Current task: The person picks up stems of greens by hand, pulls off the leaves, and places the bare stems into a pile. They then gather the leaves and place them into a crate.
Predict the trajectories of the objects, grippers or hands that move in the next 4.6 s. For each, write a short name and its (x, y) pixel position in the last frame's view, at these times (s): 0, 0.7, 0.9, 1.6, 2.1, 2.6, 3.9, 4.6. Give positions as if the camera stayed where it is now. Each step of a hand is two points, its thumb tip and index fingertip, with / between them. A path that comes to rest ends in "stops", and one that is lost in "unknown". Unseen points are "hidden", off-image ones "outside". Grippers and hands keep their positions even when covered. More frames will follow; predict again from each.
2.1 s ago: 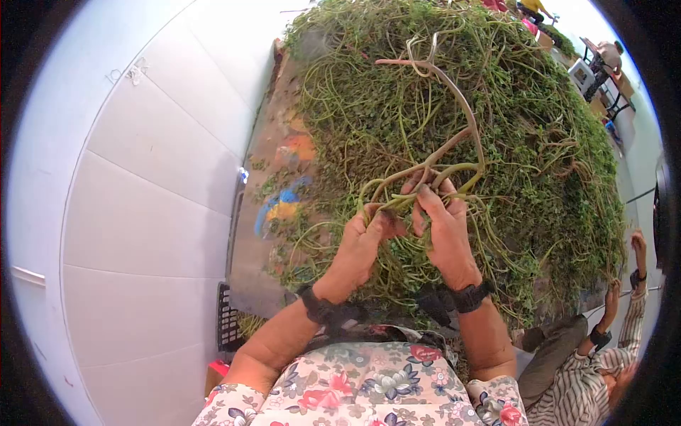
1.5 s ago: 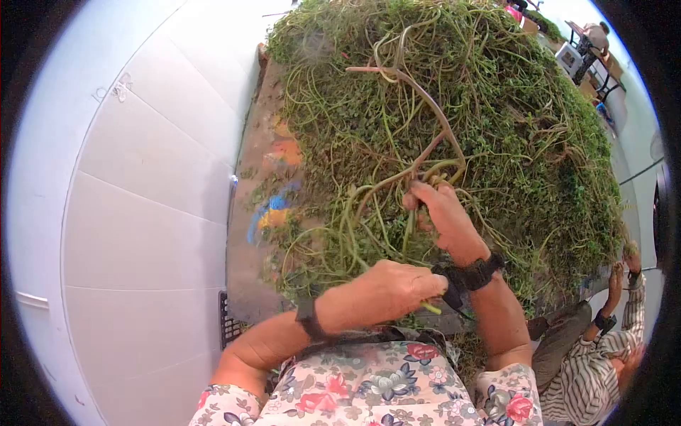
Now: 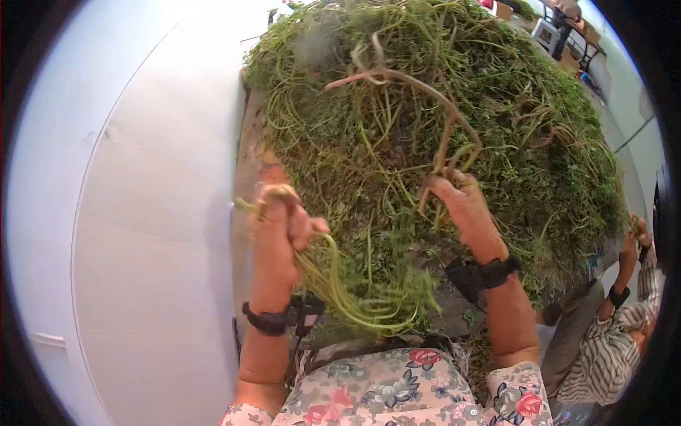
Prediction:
thick branched brownish stalk: (452, 110) (368, 149) stops
bunch of leafy green stems: (335, 282) (320, 289) (334, 298) (302, 312) (280, 336) (303, 313) (178, 340) (187, 296)
long green stem with leafy tip: hidden (440, 258) (440, 258) (440, 258) (417, 210) (416, 191) (339, 261) (383, 258)
left hand: (275, 192)/(297, 199) (241, 241)/(274, 228) (276, 276)/(289, 233) (267, 278)/(282, 260) (247, 298)/(256, 301) (281, 266)/(290, 271) (119, 323)/(121, 320) (139, 290)/(142, 287)
right hand: (432, 180)/(426, 182) (336, 298)/(336, 261) (327, 317)/(330, 296) (381, 279)/(373, 267) (418, 192)/(412, 195) (416, 179)/(408, 180) (352, 263)/(351, 250) (407, 258)/(407, 251)

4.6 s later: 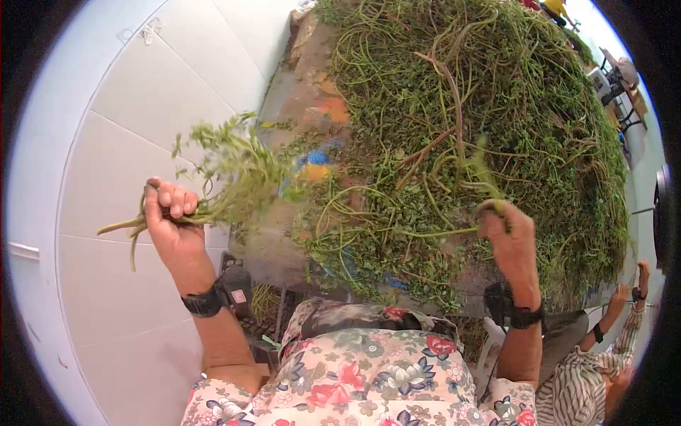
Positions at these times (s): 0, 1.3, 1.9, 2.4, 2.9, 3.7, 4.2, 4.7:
bunch of leafy green stems: (213, 202) (277, 255) (180, 279) (199, 280) (265, 256) (362, 201) (317, 198) (253, 232)
long green stem with leafy tip: (484, 202) (346, 222) (159, 227) (155, 257) (220, 199) hidden hidden hidden
curved green stem: (346, 194) (346, 194) (346, 194) (348, 168) (436, 126) (420, 218) (292, 167) (196, 207)
left hand: (150, 184)/(156, 180) (249, 224)/(279, 227) (131, 259)/(155, 258) (171, 251)/(182, 248) (252, 214)/(259, 215) (356, 161)/(349, 157) (294, 130)/(301, 126) (179, 179)/(191, 179)
right hand: (485, 216)/(483, 210) (496, 179)/(482, 177) (382, 175)/(379, 155) (372, 173)/(380, 168) (464, 150)/(456, 152) (483, 266)/(475, 255) (538, 230)/(537, 221) (421, 268)/(425, 250)

